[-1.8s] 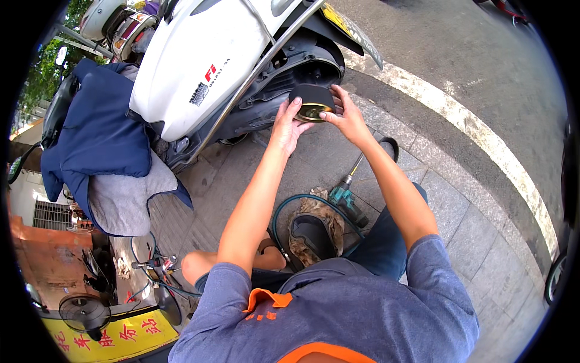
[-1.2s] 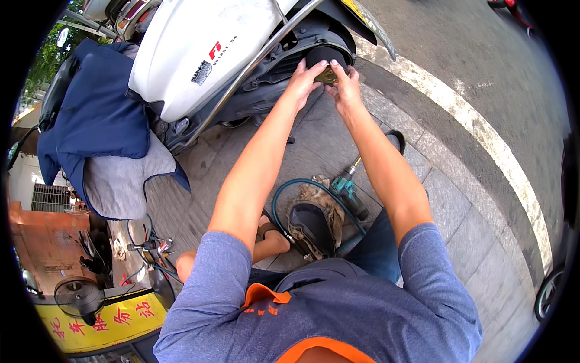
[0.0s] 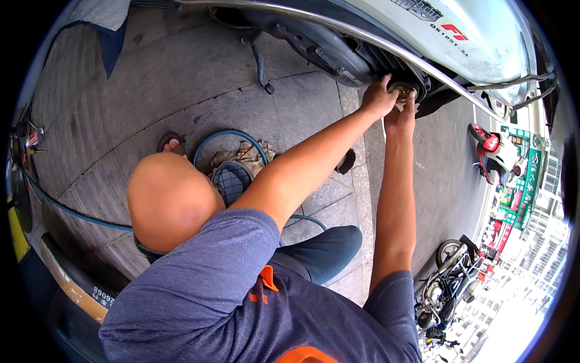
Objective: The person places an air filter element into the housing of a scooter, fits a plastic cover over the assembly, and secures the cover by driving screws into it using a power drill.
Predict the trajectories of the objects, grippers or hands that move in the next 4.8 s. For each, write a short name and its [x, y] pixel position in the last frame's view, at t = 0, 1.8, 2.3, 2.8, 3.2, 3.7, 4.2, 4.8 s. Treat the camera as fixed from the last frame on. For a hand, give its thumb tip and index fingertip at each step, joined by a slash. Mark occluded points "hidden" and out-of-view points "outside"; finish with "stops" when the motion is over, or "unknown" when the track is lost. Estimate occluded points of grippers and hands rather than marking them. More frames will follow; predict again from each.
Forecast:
black foam air filter with brass cap: [401, 90] [406, 100] [408, 107] [404, 106] [403, 106] hidden hidden [411, 104]
teal cordless drill: [281, 185] [281, 185] [281, 185] [281, 185] [281, 185] [281, 185] [281, 185] [281, 171]
left hand: [397, 91]/[387, 73] [397, 72]/[425, 59] [385, 72]/[422, 81] [380, 71]/[410, 90] [380, 70]/[409, 92] [394, 74]/[410, 80] [403, 85]/[421, 96] [402, 89]/[425, 97]
right hand: [412, 94]/[400, 88] [389, 84]/[385, 85] [390, 88]/[388, 90] [388, 87]/[384, 89] [387, 88]/[385, 88] [390, 92]/[387, 92] [317, 126]/[323, 125] [268, 185]/[288, 175]

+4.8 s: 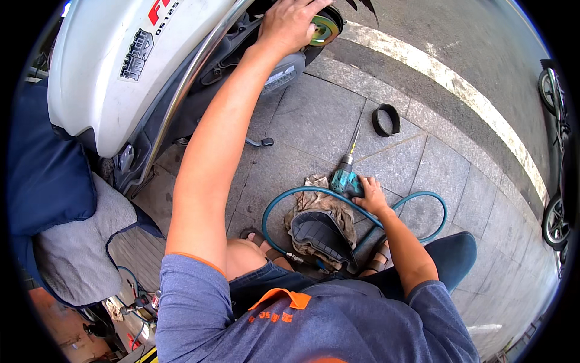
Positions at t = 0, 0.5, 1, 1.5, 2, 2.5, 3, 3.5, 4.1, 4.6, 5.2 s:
black foam air filter with brass cap: [321, 29] [326, 30] [317, 31] [311, 44] [312, 38] [313, 31] stops
teal cordless drill: [346, 181] [365, 147] [403, 121] [404, 123] [410, 117] [414, 107] [410, 113] [402, 114] [417, 126] [428, 138] [426, 132]
small metal screw: hidden hidden hidden hidden hidden [247, 161] hidden hidden hidden [326, 38] [321, 40]
left hand: [317, 23]/[335, 1] [318, 23]/outside [309, 25]/outside [303, 30]/[307, 10] [303, 122]/[303, 115] [248, 165]/[245, 158] [284, 152]/[284, 150] [299, 51]/[305, 48] [321, 30]/[328, 30] [315, 32]/[324, 31] [313, 35]/[326, 33]
right hand: [352, 199]/[361, 176] [350, 167]/[361, 146] [362, 133]/[366, 122] [365, 128]/[365, 120] [376, 126]/[375, 121] [372, 124]/[372, 119] [364, 127]/[368, 125] [359, 125]/[364, 122] [386, 131]/[388, 120] [401, 142]/[399, 124] [395, 136]/[389, 126]

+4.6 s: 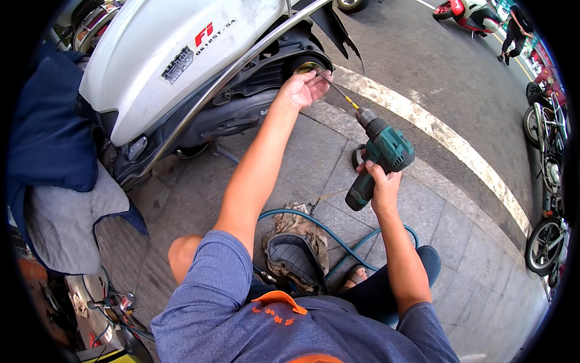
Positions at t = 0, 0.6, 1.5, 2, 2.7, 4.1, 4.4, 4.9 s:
teal cordless drill: [385, 150] [384, 146] [366, 148] [355, 146] [353, 150] [357, 154] [367, 150] [368, 149]
left hand: [314, 70]/[321, 70] [312, 73]/[322, 72] [304, 65]/[316, 82] [280, 59]/[311, 82] [281, 52]/[312, 73] [286, 73]/[332, 76] [295, 67]/[333, 69] [302, 62]/[328, 72]
right hand: [371, 163]/[371, 150] [367, 158]/[363, 152] [349, 160]/[355, 151] [344, 158]/[350, 151] [341, 164]/[346, 157] [345, 162]/[351, 144] [346, 159]/[349, 144] [348, 159]/[353, 139]

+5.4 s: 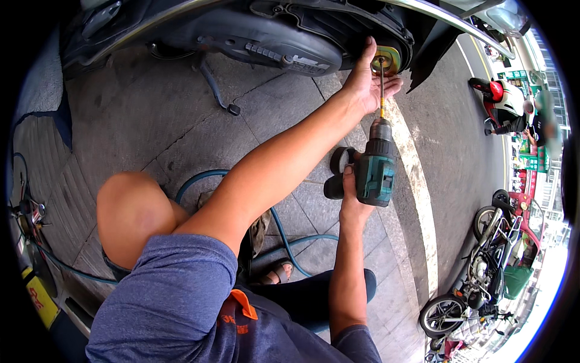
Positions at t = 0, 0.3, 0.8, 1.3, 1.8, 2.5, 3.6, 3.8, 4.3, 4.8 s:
teal cordless drill: [375, 175] [373, 176] [378, 176] [379, 175] [376, 175] [372, 175] [376, 230] [355, 246] [352, 258] [352, 258]
black plastic air filter cover: [242, 245] [242, 245] [242, 245] [242, 245] [242, 245] [242, 245] [242, 245] [242, 245] [231, 240] [317, 224]
left hand: [366, 38]/[392, 74] [364, 38]/[390, 72] [368, 38]/[389, 68] [368, 37]/[388, 65] [366, 38]/[389, 68] [368, 37]/[389, 68] [272, 144]/[269, 140] [226, 176]/[220, 170] [211, 201]/[208, 192] [269, 170]/[261, 163]
right hand: [347, 170]/[359, 156] [347, 171]/[359, 158] [349, 171]/[362, 158] [350, 170]/[361, 158] [349, 170]/[361, 157] [347, 171]/[361, 164] [375, 237]/[384, 221] [349, 252]/[365, 243] [359, 210]/[362, 201] [321, 201]/[322, 189]

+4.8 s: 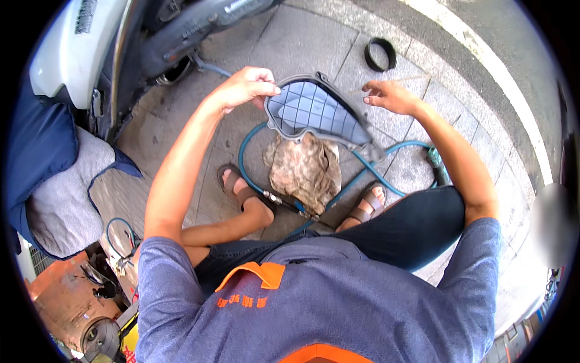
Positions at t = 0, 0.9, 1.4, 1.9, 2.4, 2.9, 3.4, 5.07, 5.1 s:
black plastic air filter cover: [317, 113] [314, 37] [365, 96] [373, 79] outside outside outside outside outside
left hand: [280, 95]/[271, 95] [259, 37]/[262, 40] [277, 85]/[276, 73] [304, 71]/[305, 49] [298, 30]/[299, 21] outside [352, 9]/outside [212, 17]/outside [212, 16]/outside
right hand: [368, 103]/[366, 91] [389, 71]/[392, 76] [404, 142]/[394, 112] [397, 114]/[385, 80] [503, 73]/[489, 77] [491, 82]/[465, 58] [319, 49]/[366, 14] outside outside

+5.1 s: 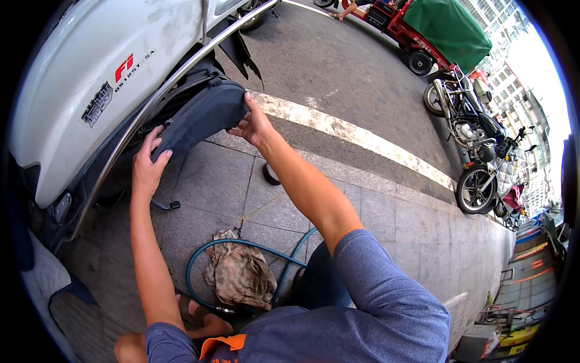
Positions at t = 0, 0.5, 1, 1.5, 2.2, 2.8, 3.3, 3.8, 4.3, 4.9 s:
black plastic air filter cover: [201, 116] [202, 107] [198, 114] [193, 115] [180, 119] [193, 120] [192, 136] [190, 116] [186, 114] [185, 113]
left hand: [168, 151]/[161, 127] [164, 134]/[160, 118] [165, 140]/[160, 125] [157, 139]/[154, 123] [135, 151]/[137, 151] [140, 150]/[146, 147] [151, 158]/[150, 147] [139, 139]/[147, 140] [135, 137]/[143, 139] [136, 139]/[146, 145]
right hand: [247, 91]/[238, 101] [248, 87]/[238, 94] [245, 92]/[238, 100] [232, 98]/[226, 107] [231, 99]/[222, 106] [244, 98]/[232, 105] [253, 107]/[233, 112] [242, 90]/[237, 105] [238, 89]/[236, 102] [229, 93]/[237, 100]

